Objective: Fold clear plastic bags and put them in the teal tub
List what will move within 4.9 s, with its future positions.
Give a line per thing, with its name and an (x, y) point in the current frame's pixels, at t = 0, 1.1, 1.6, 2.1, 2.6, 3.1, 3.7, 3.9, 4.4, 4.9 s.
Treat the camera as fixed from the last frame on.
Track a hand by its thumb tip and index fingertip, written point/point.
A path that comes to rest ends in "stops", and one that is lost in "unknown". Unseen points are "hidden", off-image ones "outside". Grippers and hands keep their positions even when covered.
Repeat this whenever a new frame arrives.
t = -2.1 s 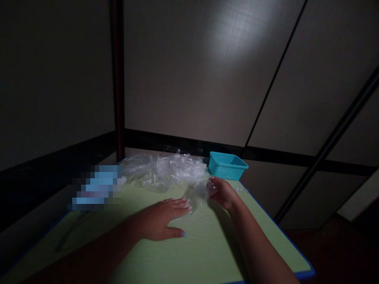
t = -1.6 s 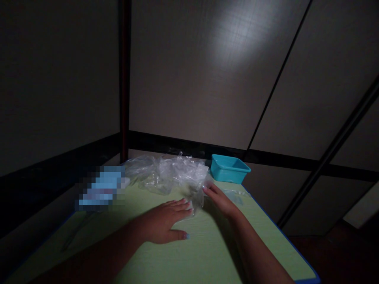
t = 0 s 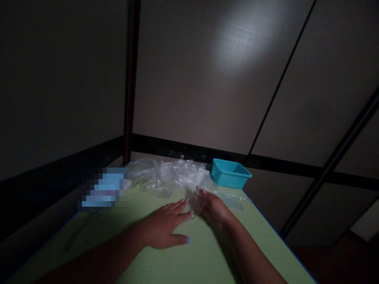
clear plastic bag: (197, 204) (189, 203) (191, 201) (188, 201) (187, 199) (180, 204) (172, 209) (171, 211) (170, 213) (170, 214)
left hand: (185, 244)/(194, 212) (186, 248)/(192, 220) (186, 247)/(193, 214) (187, 246)/(193, 217) (186, 237)/(194, 216) (165, 176)/(173, 188) (169, 182)/(171, 191) (174, 192)/(171, 194) (166, 207)/(172, 193) (168, 206)/(172, 193)
right hand: (200, 190)/(192, 191) (185, 237)/(187, 189) (194, 194)/(186, 198) unknown

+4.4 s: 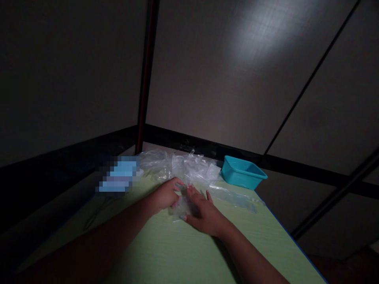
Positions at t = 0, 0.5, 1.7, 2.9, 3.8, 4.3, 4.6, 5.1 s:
clear plastic bag: (182, 206) (181, 207) (185, 208) (190, 206) (189, 200) (191, 206) (186, 206) (193, 208)
left hand: (178, 200)/(184, 187) (179, 199)/(184, 186) (211, 229)/(204, 195) (190, 228)/(194, 204) (190, 210)/(190, 193) (194, 212)/(192, 195) (223, 214)/(212, 196) (200, 215)/(188, 198)
right hand: (188, 219)/(187, 187) (191, 205)/(189, 186) (188, 211)/(187, 190) (194, 205)/(192, 188) (196, 204)/(193, 188) (200, 210)/(200, 193) (196, 221)/(197, 196) (199, 210)/(200, 194)

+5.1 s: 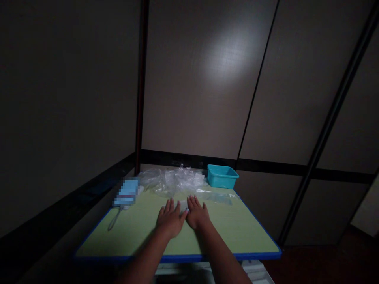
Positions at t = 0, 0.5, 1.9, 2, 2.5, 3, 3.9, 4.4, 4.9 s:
clear plastic bag: (183, 208) (175, 208) (177, 208) (178, 208) (181, 208) (181, 210) (176, 201) (185, 214) (186, 214)
left hand: (187, 211)/(179, 202) (196, 207)/(189, 199) (169, 203)/(170, 197) (166, 200)/(169, 196) (180, 218)/(181, 204) (180, 219)/(179, 204) (174, 196)/(176, 201) (186, 211)/(188, 213) (183, 209)/(181, 211)
right hand: (187, 209)/(188, 198) (187, 213)/(187, 199) (189, 206)/(190, 196) (193, 202)/(192, 195) (203, 197)/(200, 196) (197, 199)/(193, 198) (201, 193)/(194, 196) (201, 192)/(193, 196) (196, 203)/(195, 202)

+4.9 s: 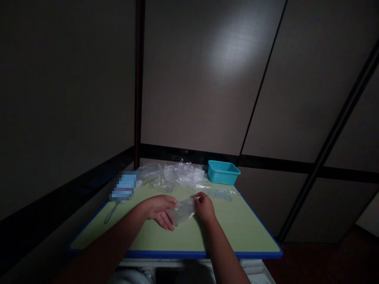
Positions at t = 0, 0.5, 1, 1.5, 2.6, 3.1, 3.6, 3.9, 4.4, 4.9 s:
left hand: (180, 205)/(179, 206) (169, 217)/(172, 212) (170, 239)/(178, 223) (170, 236)/(177, 227) (168, 228)/(174, 222) (169, 231)/(174, 223) (169, 230)/(175, 223) (169, 230)/(174, 223) (169, 234)/(176, 216) (169, 237)/(178, 220)
right hand: (195, 198)/(194, 198) (198, 200)/(198, 199) (193, 231)/(186, 223) (190, 234)/(181, 222) (187, 238)/(178, 217) (183, 245)/(179, 217) (182, 245)/(177, 217) unknown

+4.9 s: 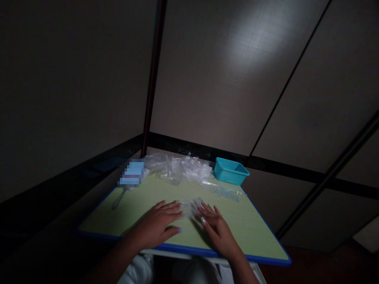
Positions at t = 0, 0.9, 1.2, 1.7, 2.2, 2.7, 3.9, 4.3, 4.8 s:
clear plastic bag: (188, 210) (186, 210) (186, 210) (191, 208) (194, 204) (190, 206) (195, 198) (193, 201) (194, 202)
left hand: (178, 231)/(187, 215) (180, 231)/(184, 211) (180, 231)/(184, 211) (181, 234)/(191, 209) (213, 226)/(206, 203) (216, 217)/(205, 200) (194, 208)/(201, 200) (192, 212)/(196, 208) (190, 210)/(194, 207)

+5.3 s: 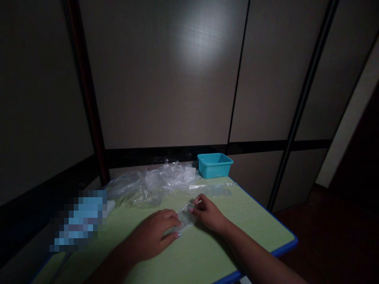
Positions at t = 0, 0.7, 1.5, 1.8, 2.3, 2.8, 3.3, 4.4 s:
left hand: (178, 234)/(184, 228) (177, 239)/(186, 224) (178, 243)/(187, 225) (179, 242)/(188, 225) (181, 246)/(189, 225) stops
right hand: (191, 210)/(194, 206) (194, 201)/(194, 198) (194, 201)/(195, 207) (195, 199)/(198, 210) (196, 205)/(199, 206) (192, 202)/(195, 204) (188, 210)/(186, 192) (186, 215)/(179, 200)

